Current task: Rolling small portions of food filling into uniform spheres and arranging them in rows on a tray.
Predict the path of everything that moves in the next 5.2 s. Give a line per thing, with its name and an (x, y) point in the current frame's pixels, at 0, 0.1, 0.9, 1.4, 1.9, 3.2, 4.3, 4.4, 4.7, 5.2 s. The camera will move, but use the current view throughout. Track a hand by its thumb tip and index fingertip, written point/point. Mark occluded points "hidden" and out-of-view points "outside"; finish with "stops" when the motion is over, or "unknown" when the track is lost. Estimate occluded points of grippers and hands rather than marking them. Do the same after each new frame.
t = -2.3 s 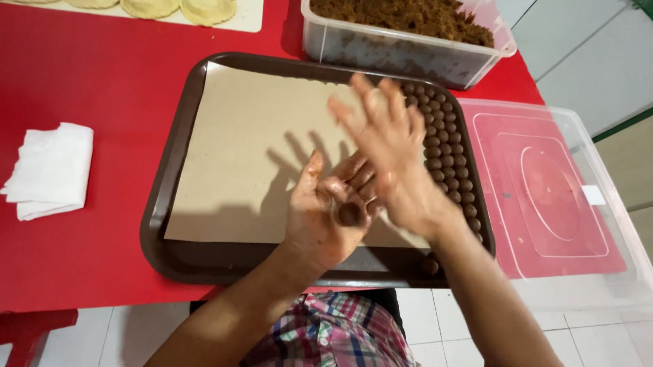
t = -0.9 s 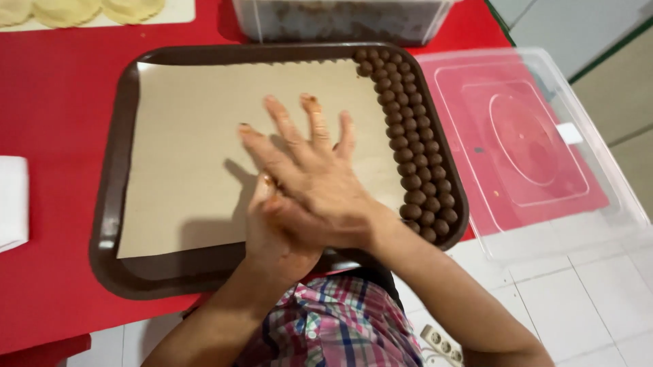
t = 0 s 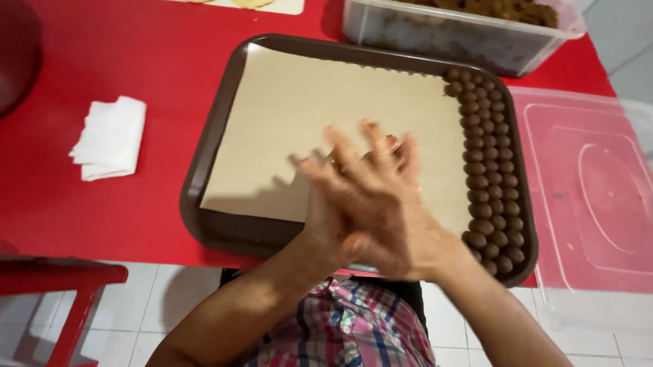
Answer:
brown filling ball: hidden hidden hidden (367, 204) (432, 109) (462, 102) stops
left hand: (343, 146)/(383, 134) (373, 165)/(385, 122) (333, 171)/(333, 125) (362, 185)/(380, 179) (408, 62)/(427, 88) (425, 95)/(436, 82) (447, 60)/(435, 42) (429, 96)/(439, 74) (421, 113)/(436, 103) (425, 114)/(435, 116)
right hand: (351, 236)/(312, 156) (346, 180)/(339, 115) (321, 183)/(320, 116) (397, 223)/(385, 135) (642, 256)/(607, 201) (630, 247)/(610, 209) (647, 258)/(622, 222) stops

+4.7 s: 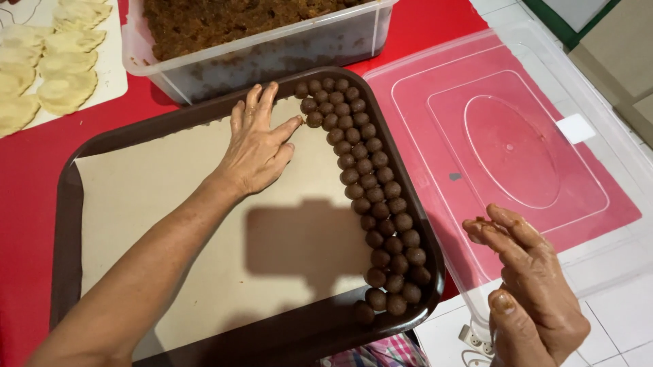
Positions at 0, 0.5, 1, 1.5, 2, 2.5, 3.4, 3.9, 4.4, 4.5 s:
left hand: (287, 145)/(301, 123) (287, 147)/(303, 141) (196, 101)/(203, 41) (291, 158)/(309, 148) (301, 147)/(308, 139) (237, 181)/(239, 168) (146, 236)/(131, 223) (158, 236)/(149, 224) (144, 240)/(133, 229) (148, 239)/(135, 228)
right hand: (497, 295)/(488, 231) (500, 292)/(489, 231) (507, 299)/(496, 237) (510, 300)/(502, 238) (511, 297)/(505, 239) (559, 302)/(553, 242) (237, 70)/(225, 54) (216, 40)/(230, 34) (215, 47)/(219, 45) (220, 42)/(218, 38)

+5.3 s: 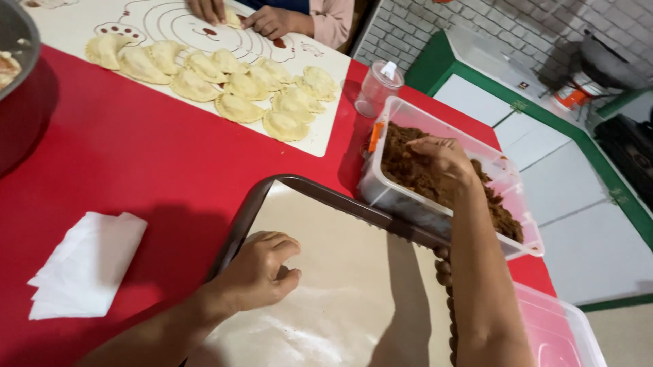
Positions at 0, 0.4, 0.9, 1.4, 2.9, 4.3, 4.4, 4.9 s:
brown filling ball: hidden (427, 159) (331, 268) (325, 345) hidden hidden hidden hidden
left hand: (294, 271)/(297, 255) (297, 264)/(297, 248) (289, 221)/(326, 243) (312, 275)/(365, 279) (365, 293)/(406, 320) (359, 305)/(387, 283) (362, 304)/(390, 288) (349, 307)/(374, 281)
right hand: (415, 146)/(411, 145) (435, 159)/(430, 147) (347, 269)/(342, 251) outside outside/(337, 308) outside/(353, 288) outside/(349, 289) (378, 360)/(361, 275)

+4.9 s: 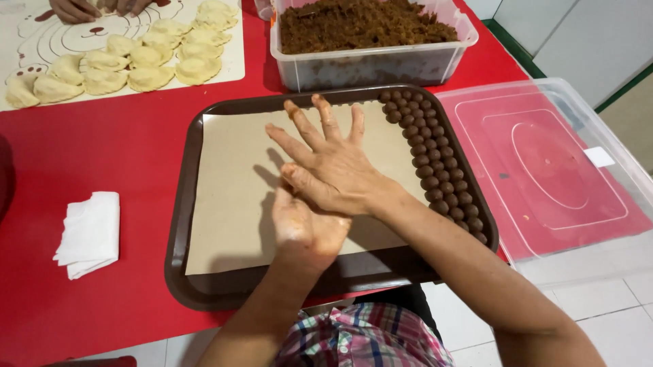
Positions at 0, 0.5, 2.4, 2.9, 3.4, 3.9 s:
brown filling ball: hidden hidden (317, 205) (324, 204) (331, 203) (337, 202)
left hand: (279, 170)/(296, 141) (251, 201)/(267, 149) (283, 157)/(322, 154) (292, 166)/(295, 136) (264, 211)/(254, 173) (301, 176)/(310, 166)
right hand: (274, 177)/(258, 133) (258, 204)/(238, 160) (318, 149)/(275, 106) (274, 189)/(246, 141) (268, 202)/(244, 148) (323, 141)/(291, 96)

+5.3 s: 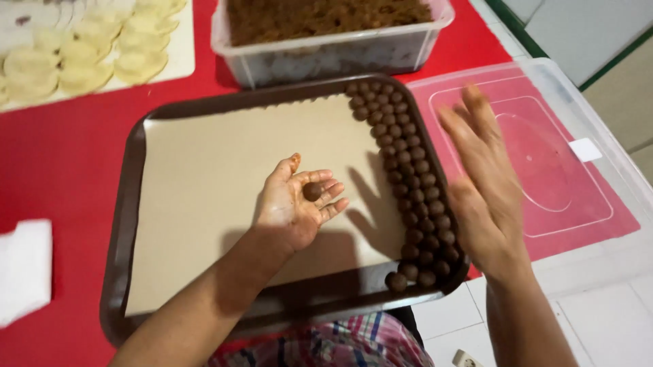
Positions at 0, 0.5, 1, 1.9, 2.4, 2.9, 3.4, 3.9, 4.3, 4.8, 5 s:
brown filling ball: (312, 191) (366, 127) (366, 127) (366, 127) hidden hidden hidden hidden hidden hidden hidden
brown filling lump: hidden hidden hidden hidden hidden hidden hidden hidden (285, 6) (217, 53) (168, 163)
left hand: (295, 156)/(326, 175) (332, 97)/(352, 109) (338, 102)/(351, 114) (200, 157)/(214, 155) (176, 171)/(178, 156) (188, 171)/(190, 159) (192, 171)/(198, 160) (191, 171)/(197, 159) (195, 173)/(196, 157) (150, 144)/(195, 148) (136, 142)/(189, 145)
right hand: (453, 177)/(441, 111) (542, 217)/(539, 174) (553, 217)/(548, 178) (447, 125)/(441, 94) (267, 42)/(274, 46) (267, 46)/(264, 48) (274, 49)/(272, 60) (266, 48)/(274, 60) (281, 2)/(278, 2) (214, 39)/(215, 44) (163, 162)/(154, 156)

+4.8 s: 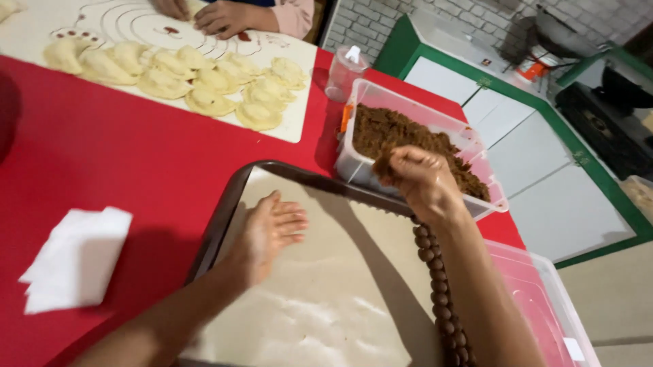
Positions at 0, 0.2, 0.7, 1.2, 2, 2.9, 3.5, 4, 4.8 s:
brown filling lump: (385, 166) (312, 227) (321, 288) (342, 307) (361, 314) (374, 336) (364, 350) (364, 350) (366, 343)
left hand: (278, 194)/(299, 209) (291, 196)/(320, 214) (295, 230)/(340, 243) (324, 261)/(366, 269) (338, 271)/(385, 264) (357, 285)/(403, 276) (355, 282)/(407, 281) (342, 276)/(401, 279) (345, 289)/(366, 287)
right hand: (390, 158)/(386, 160) (323, 230)/(319, 222) (353, 319)/(346, 305) (417, 360)/(422, 327) (441, 346)/(435, 314) outside/(402, 338) outside/(409, 341) (437, 338)/(423, 297) (399, 347)/(363, 263)

